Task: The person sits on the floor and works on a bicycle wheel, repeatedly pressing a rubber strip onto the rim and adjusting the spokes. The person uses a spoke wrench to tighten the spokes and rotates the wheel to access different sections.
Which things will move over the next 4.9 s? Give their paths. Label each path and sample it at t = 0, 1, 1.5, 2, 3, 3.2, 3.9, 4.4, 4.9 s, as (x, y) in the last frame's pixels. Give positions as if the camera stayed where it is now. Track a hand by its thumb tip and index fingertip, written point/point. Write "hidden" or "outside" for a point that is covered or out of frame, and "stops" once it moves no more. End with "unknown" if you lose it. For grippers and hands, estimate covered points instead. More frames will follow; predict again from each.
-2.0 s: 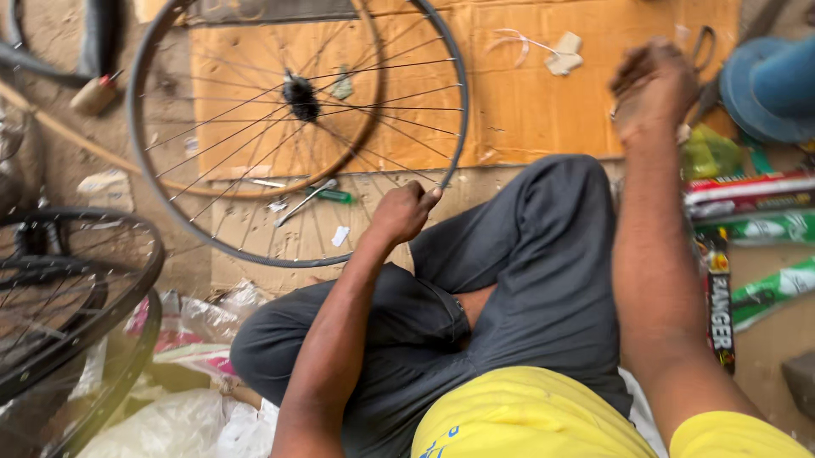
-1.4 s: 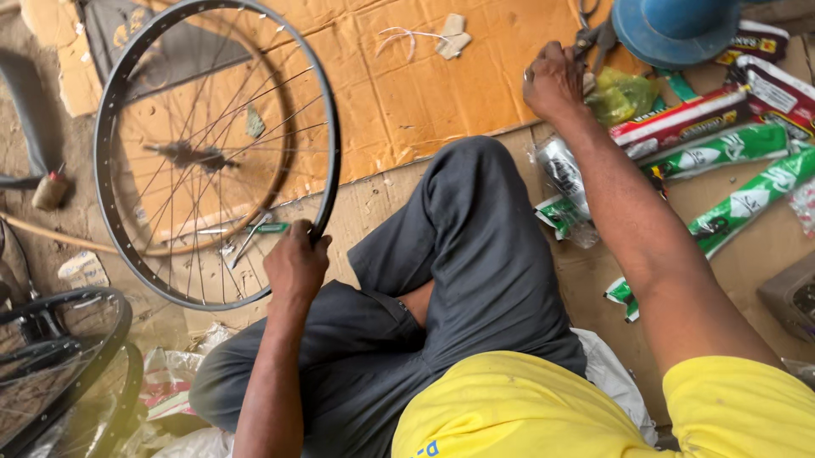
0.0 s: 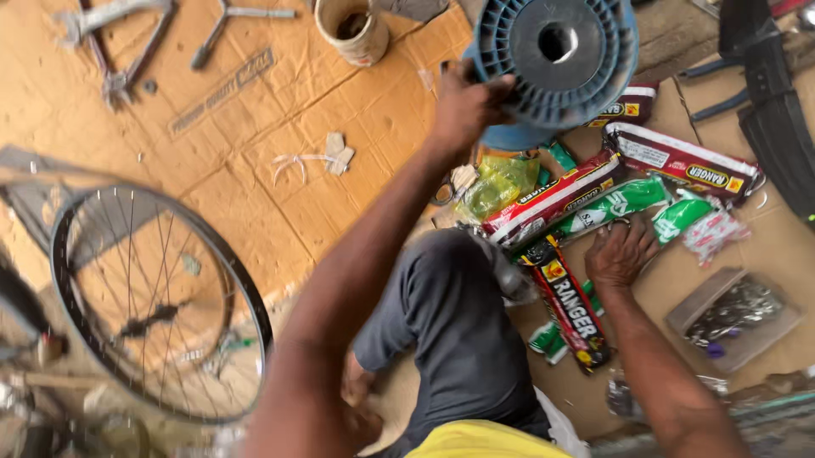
black spoked bicycle wheel: (159, 309) (159, 309) (130, 331) (104, 350) outside outside outside outside outside
large blue plastic spool: (550, 61) (441, 432) outside outside hidden hidden hidden hidden hidden
left hand: (513, 73)/(509, 64) (457, 446)/(451, 441) (174, 340)/(165, 343) (155, 341)/(160, 342) outside outside outside outside outside
right hand: (602, 230)/(616, 227) (596, 239)/(607, 244) (623, 295)/(625, 295) (608, 364)/(600, 353) outside outside outside outside outside

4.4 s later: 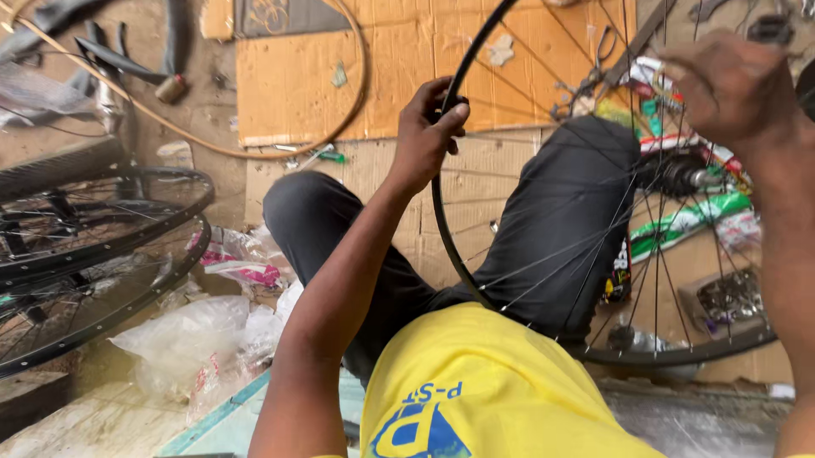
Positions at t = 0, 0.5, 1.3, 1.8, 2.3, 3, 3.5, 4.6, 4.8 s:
black spoked bicycle wheel: (656, 172) (665, 137) (649, 142) (623, 151) (625, 158) (620, 188) (615, 179) (615, 159) (614, 157)
round metal spoke wrench: (562, 111) (513, 108) (477, 103) (484, 153) (481, 162) (480, 176) (473, 173) (471, 176) (473, 181)
left hand: (460, 103)/(452, 76) (459, 122)/(448, 109) (462, 83)/(461, 63) (460, 86)/(460, 83) (472, 77)/(472, 92) (462, 81)/(462, 100) (465, 77)/(464, 98) (463, 72)/(463, 90) (464, 71)/(462, 87)
right hand: (682, 63)/(677, 54) (518, 103)/(515, 89) (484, 103)/(481, 89) (488, 170)/(486, 156) (490, 167)/(483, 155) (481, 175)/(482, 163) (473, 188)/(475, 176) (481, 190)/(476, 178) (481, 180)/(475, 166)

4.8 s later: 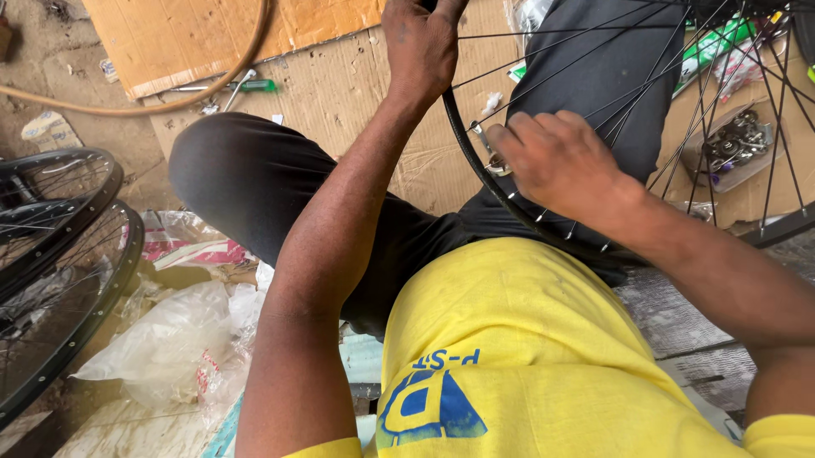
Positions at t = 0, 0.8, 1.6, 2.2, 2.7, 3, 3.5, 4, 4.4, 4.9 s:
black spoked bicycle wheel: (662, 64) (669, 65) (653, 78) (653, 122) (651, 130) (654, 129) (658, 120) (662, 105) (667, 94) (666, 92)
round metal spoke wrench: (498, 163) (506, 166) (516, 161) (529, 138) (559, 183) (538, 201) (532, 197) stops
left hand: outside/(452, 12) outside/(455, 16) outside/(441, 11) outside/(449, 42) (455, 3)/(451, 45) (454, 5)/(454, 37) outside/(441, 26) outside/(449, 21) outside/(451, 15) outside/(448, 14)
right hand: (509, 158)/(497, 139) (505, 170)/(523, 157) (517, 167)/(531, 162) (530, 162)/(545, 141) (580, 197)/(578, 187) (547, 203)/(534, 185) (553, 183)/(555, 181) (542, 183)/(539, 180) (546, 194)/(533, 185) (544, 204)/(539, 192)

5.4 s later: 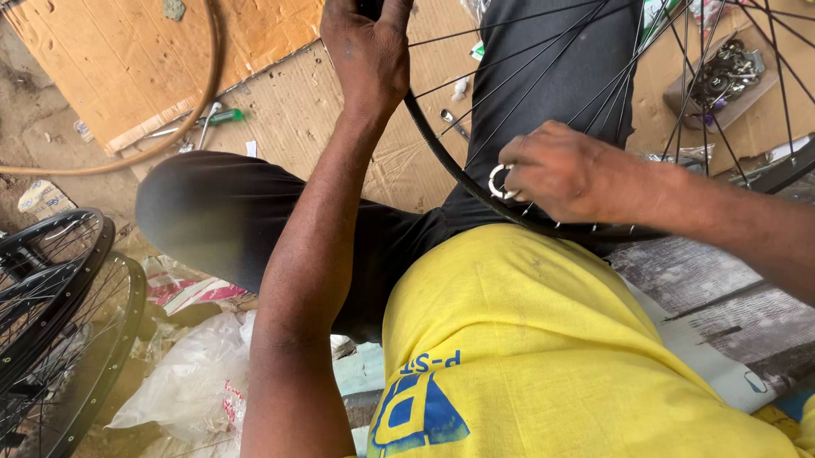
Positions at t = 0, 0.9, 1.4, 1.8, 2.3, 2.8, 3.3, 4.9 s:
black spoked bicycle wheel: (630, 57) (627, 65) (630, 72) (618, 65) (612, 60) (617, 60) (617, 57) (610, 44)
round metal spoke wrench: (504, 182) (484, 175) (482, 180) (481, 176) (486, 179) (485, 178) (482, 170) (473, 136)
left hand: outside/(400, 8) outside/(395, 23) outside/(390, 26) outside/(393, 19) outside/(394, 23) outside/(392, 14) outside/(388, 21) (389, 2)/(369, 2)
right hand: (516, 185)/(516, 178) (505, 172)/(501, 156) (497, 179)/(489, 173) (496, 188)/(475, 159) (506, 173)/(486, 156) (499, 181)/(482, 172) (483, 175)/(476, 159) (501, 141)/(483, 137)

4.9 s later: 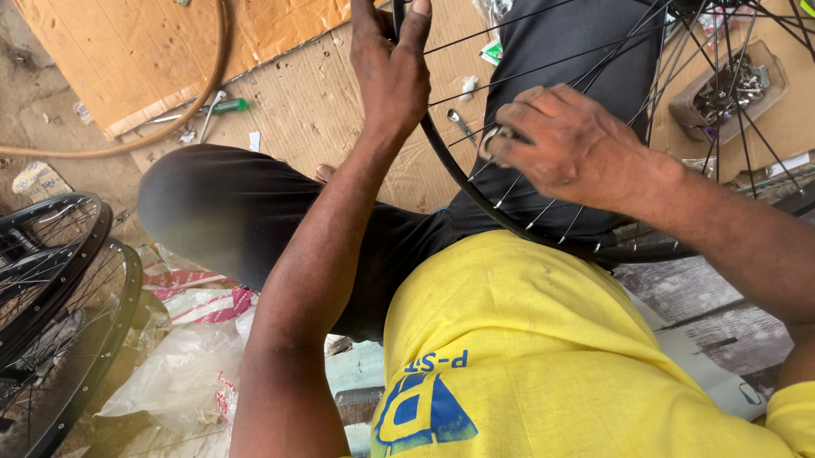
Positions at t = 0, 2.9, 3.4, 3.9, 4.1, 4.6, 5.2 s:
black spoked bicycle wheel: (637, 64) (642, 63) (643, 63) (644, 63) (645, 64) (647, 62) (654, 55)
round metal spoke wrench: (494, 144) (503, 180) (500, 177) (499, 179) (500, 178) (506, 180) (508, 184)
left hand: (421, 2)/outside outside/(432, 7) unknown
right hand: (521, 151)/(504, 145) (514, 185)/(499, 165) (519, 191)/(490, 160) (506, 186)/(488, 160) (507, 187)/(489, 160) (511, 166)/(496, 157) (527, 189)/(506, 169)

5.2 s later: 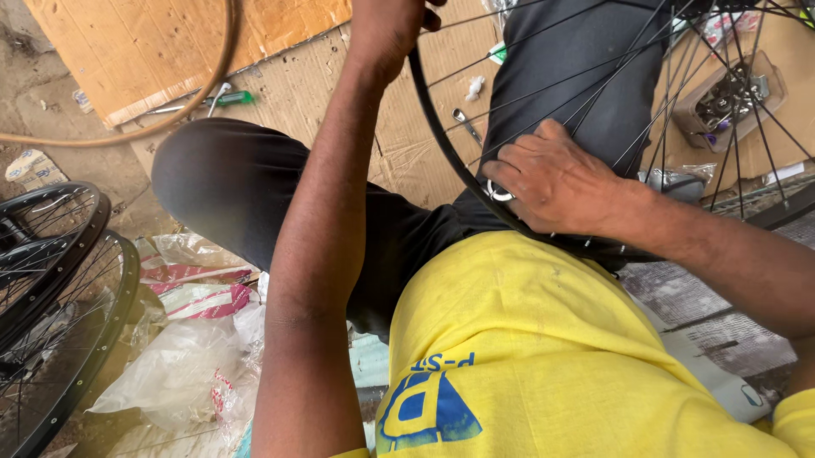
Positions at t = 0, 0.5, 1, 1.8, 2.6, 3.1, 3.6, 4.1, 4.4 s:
round metal spoke wrench: (499, 190) (504, 164) (497, 180) (495, 185) (493, 185) (492, 180) (498, 151) (483, 159) (491, 167)
left hand: outside outside/(425, 4) outside/(426, 7) (430, 4)/(427, 22) (424, 6)/(423, 21) (425, 12)/(422, 31) outside/(431, 24) outside/(426, 4) outside/(425, 17)
right hand: (518, 194)/(497, 174) (526, 170)/(510, 157) (503, 172)/(495, 159) (516, 166)/(506, 158) (510, 180)/(501, 168) (514, 206)/(498, 178) (529, 163)/(505, 148) (507, 156)/(500, 149) (510, 174)/(487, 151)

